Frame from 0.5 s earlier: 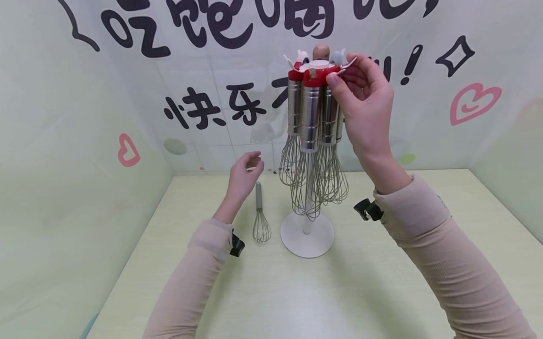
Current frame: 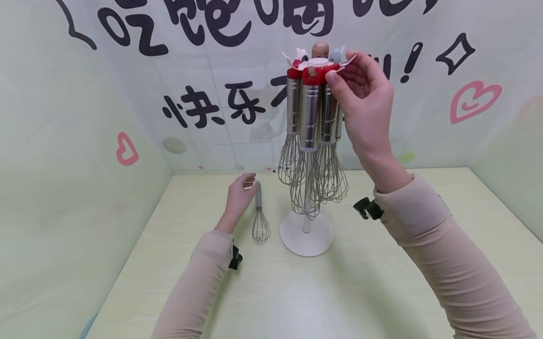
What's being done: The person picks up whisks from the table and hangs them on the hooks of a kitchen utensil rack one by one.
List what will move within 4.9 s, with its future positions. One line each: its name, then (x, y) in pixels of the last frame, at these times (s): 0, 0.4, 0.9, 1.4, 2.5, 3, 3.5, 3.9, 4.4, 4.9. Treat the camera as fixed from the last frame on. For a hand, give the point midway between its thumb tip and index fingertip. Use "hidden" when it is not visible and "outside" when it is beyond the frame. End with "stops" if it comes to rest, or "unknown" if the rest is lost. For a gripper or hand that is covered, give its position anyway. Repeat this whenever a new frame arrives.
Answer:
small steel whisk with slim handle: (259, 210) (259, 210) (259, 209) (259, 209) (254, 204) (247, 191) (239, 175) (238, 167) (244, 156) (251, 143)
left hand: (249, 180) (249, 191) (253, 194) (253, 198) (247, 196) (238, 181) (231, 166) (230, 158) (237, 146) (244, 133)

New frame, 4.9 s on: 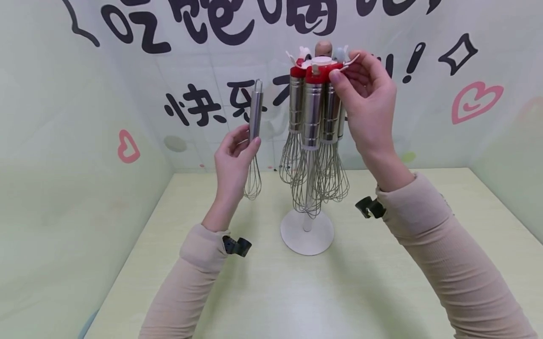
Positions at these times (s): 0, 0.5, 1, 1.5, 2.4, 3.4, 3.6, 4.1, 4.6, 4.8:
small steel whisk with slim handle: (254, 141) (257, 135) (264, 129) (269, 129) (280, 135) (289, 142) stops
left hand: (247, 132) (251, 126) (257, 122) (263, 122) (276, 126) (282, 136) (282, 139) (282, 142) (282, 144) (277, 141)
right hand: (330, 66) (331, 66) (331, 66) (332, 66) (332, 66) (332, 65) (332, 66) (333, 66) (336, 67) (347, 65)

